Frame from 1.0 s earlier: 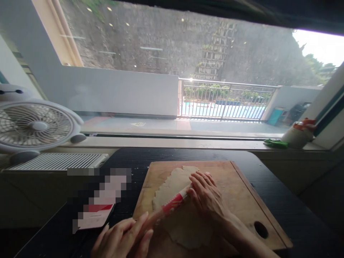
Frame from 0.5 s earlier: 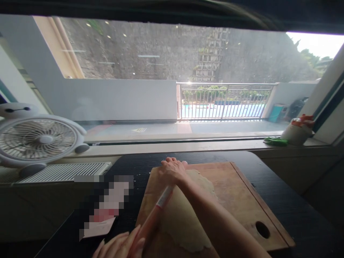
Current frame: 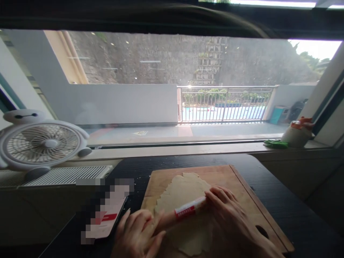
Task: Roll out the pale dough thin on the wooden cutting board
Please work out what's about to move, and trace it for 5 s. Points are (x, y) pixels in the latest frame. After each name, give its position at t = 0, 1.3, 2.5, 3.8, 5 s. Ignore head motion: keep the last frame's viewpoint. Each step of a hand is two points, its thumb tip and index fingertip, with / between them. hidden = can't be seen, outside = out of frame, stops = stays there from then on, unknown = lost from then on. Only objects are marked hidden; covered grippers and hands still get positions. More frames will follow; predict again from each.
wooden rolling pin with red and white label: (182, 213) (197, 187) (200, 189) (203, 205) (208, 190)
left hand: (163, 228)/(168, 210) (195, 169)/(190, 165) unknown
right hand: (213, 207)/(205, 196) (217, 196)/(215, 182) (211, 194)/(211, 180) (223, 221)/(219, 198) (226, 207)/(223, 189)

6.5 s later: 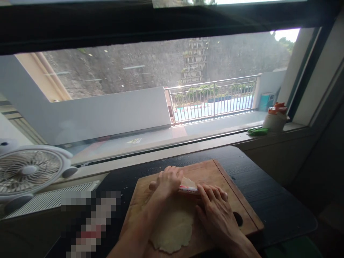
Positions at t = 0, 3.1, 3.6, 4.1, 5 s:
wooden rolling pin with red and white label: (187, 191) (164, 211) (157, 211) (164, 216) (162, 217)
right hand: (202, 205)/(198, 186) (167, 179)/(164, 180) (158, 175)/(157, 177) (172, 191)/(169, 192) (172, 196)/(172, 185)

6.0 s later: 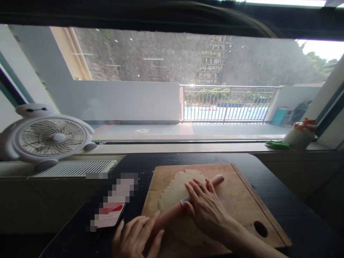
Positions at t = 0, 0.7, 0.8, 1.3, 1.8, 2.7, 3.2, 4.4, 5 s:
wooden rolling pin with red and white label: (181, 208) (173, 207) (178, 206) (167, 197) (183, 205) (183, 202) (200, 188) (204, 206) (208, 198)
right hand: (186, 201)/(185, 185) (177, 180)/(177, 180) (185, 185)/(182, 181) (162, 170)/(166, 172) (196, 190)/(193, 178) (196, 194)/(191, 186) (200, 182)/(201, 185) (201, 213)/(197, 196) (205, 200)/(201, 190)

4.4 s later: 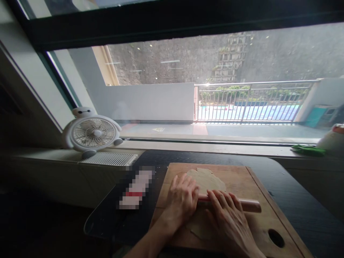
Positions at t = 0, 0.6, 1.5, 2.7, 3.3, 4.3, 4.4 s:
wooden rolling pin with red and white label: (214, 203) (218, 196) (216, 190) (221, 191) (224, 187) (224, 182) (223, 180)
right hand: (211, 209)/(207, 193) (215, 197)/(211, 188) (219, 198)/(215, 183) (235, 203)/(228, 189) (238, 197)/(233, 184) (237, 192)/(231, 179) (236, 190)/(232, 179)

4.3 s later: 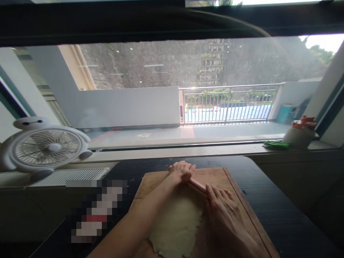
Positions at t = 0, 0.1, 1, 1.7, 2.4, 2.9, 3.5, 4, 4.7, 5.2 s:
wooden rolling pin with red and white label: (201, 188) (200, 187) (194, 189) (191, 207) (193, 193) (185, 210) (184, 222) (185, 207) (181, 232) (184, 196)
left hand: (195, 166)/(191, 171) (199, 161)/(194, 166) (193, 177)/(193, 174) (187, 206)/(188, 188) (196, 177)/(194, 174) (180, 207)/(180, 194) (173, 228)/(176, 210) (176, 191)/(177, 184) (167, 241)/(168, 219) (175, 186)/(176, 184)
right hand: (211, 199)/(206, 185) (211, 196)/(207, 185) (204, 194)/(202, 184) (208, 222)/(204, 201) (209, 211)/(206, 192) (201, 216)/(201, 196) (203, 240)/(200, 216) (195, 196)/(195, 190) (196, 244)/(194, 217) (191, 176)/(192, 180)

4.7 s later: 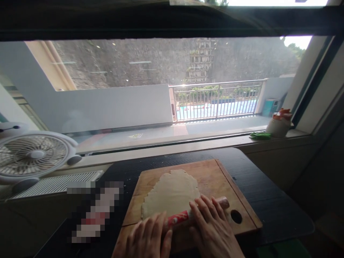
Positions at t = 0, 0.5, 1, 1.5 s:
wooden rolling pin with red and white label: (180, 218) (181, 187) (176, 211) (168, 205)
left hand: (168, 227)/(168, 209) (172, 179)/(172, 178) (167, 231)/(169, 215) (101, 220)/(101, 204)
right hand: (194, 225)/(191, 203) (186, 169)/(188, 172) (185, 190)/(182, 183) (165, 176)/(165, 173)

